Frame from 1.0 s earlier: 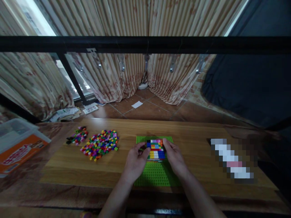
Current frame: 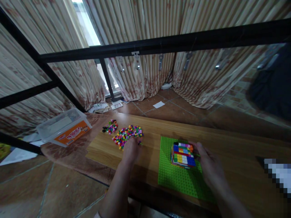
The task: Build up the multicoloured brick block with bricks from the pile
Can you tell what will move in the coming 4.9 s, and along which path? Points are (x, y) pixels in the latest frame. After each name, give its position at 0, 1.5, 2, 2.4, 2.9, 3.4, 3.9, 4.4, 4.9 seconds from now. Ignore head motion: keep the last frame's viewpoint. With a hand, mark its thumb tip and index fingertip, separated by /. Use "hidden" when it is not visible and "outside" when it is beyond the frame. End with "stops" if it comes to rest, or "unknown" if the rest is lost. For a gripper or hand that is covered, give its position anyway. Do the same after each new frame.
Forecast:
left hand: (138, 145)/(142, 142) (184, 150)/(190, 148) (172, 143)/(172, 139) (175, 146)/(175, 142) (176, 146)/(175, 142) (176, 147)/(176, 142) (173, 140)/(175, 138) (176, 143)/(173, 137) (177, 145)/(174, 138)

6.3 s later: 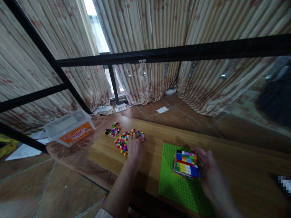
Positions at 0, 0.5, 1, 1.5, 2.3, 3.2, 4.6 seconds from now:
small pink brick: hidden (164, 144) (176, 150) (179, 151) (183, 152) (186, 153) hidden
left hand: (142, 143)/(145, 143) (164, 145)/(165, 145) (177, 151)/(180, 153) (188, 156)/(193, 157) (181, 153)/(184, 154) (185, 155)/(187, 156) (143, 140)/(147, 138)
right hand: (208, 150)/(196, 149) (210, 149)/(197, 148) (206, 148)/(198, 148) (204, 149)/(197, 148) (203, 150)/(197, 149) (189, 151)/(188, 147) (188, 151)/(185, 149)

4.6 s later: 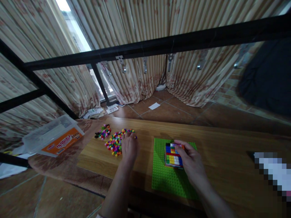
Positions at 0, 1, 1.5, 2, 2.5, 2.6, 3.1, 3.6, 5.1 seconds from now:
small purple brick: hidden (153, 140) (170, 145) (175, 145) stops
left hand: (134, 139)/(138, 136) (154, 141)/(155, 141) (169, 148)/(173, 147) (172, 147)/(177, 147) (171, 147)/(174, 144) stops
right hand: (175, 144)/(174, 142) (181, 141)/(176, 141) (181, 141)/(176, 141) (181, 141)/(175, 141) (175, 143)/(174, 141) (174, 143)/(173, 141) (174, 143)/(173, 141) (174, 144)/(172, 140) (176, 143)/(174, 141)

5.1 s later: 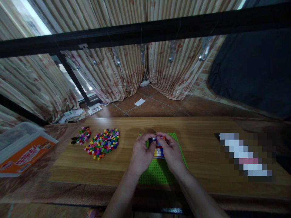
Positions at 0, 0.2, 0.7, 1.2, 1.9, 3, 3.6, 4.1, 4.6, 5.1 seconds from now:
left hand: (153, 142)/(157, 137) (151, 140)/(157, 137) (153, 138)/(156, 136) (155, 138)/(157, 136) (140, 136)/(142, 134) (114, 146)/(117, 146) (112, 147)/(115, 146) (117, 146)/(120, 146) (116, 146)/(118, 144) (127, 140)/(129, 140)
right hand: (158, 136)/(156, 134) (162, 136)/(158, 134) (161, 136)/(158, 135) (162, 134)/(159, 135) stops

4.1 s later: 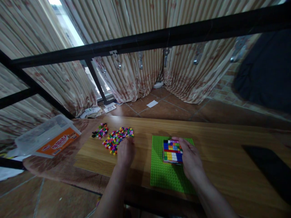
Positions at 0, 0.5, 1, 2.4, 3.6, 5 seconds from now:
small dark purple brick: hidden hidden (141, 137) (181, 141) (168, 142) hidden
left hand: (131, 144)/(134, 144) (130, 143)/(132, 142) (141, 139)/(143, 139) (156, 142)/(161, 141) (150, 141)/(153, 138) (146, 142)/(150, 139)
right hand: (179, 138)/(174, 138) (179, 138)/(174, 138) (179, 137)/(174, 138) (180, 143)/(179, 140) (171, 143)/(167, 142) (176, 139)/(175, 137)

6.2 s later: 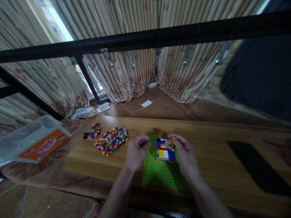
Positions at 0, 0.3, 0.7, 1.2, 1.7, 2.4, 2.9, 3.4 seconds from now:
small dark green brick: (149, 142) (154, 142) (158, 142) (159, 142) (160, 140) (158, 140) hidden hidden
left hand: (150, 143)/(150, 142) (154, 143)/(157, 142) (158, 143)/(162, 143) (158, 142)/(163, 142) (159, 143)/(160, 140) (157, 143)/(159, 139) (153, 140)/(157, 137) (159, 141)/(162, 139)
right hand: (172, 136)/(169, 136) (172, 137)/(168, 137) (171, 137)/(168, 137) (170, 138)/(167, 137) (163, 138)/(164, 135) (160, 139)/(161, 135) (174, 131)/(169, 133) (167, 136)/(163, 139)

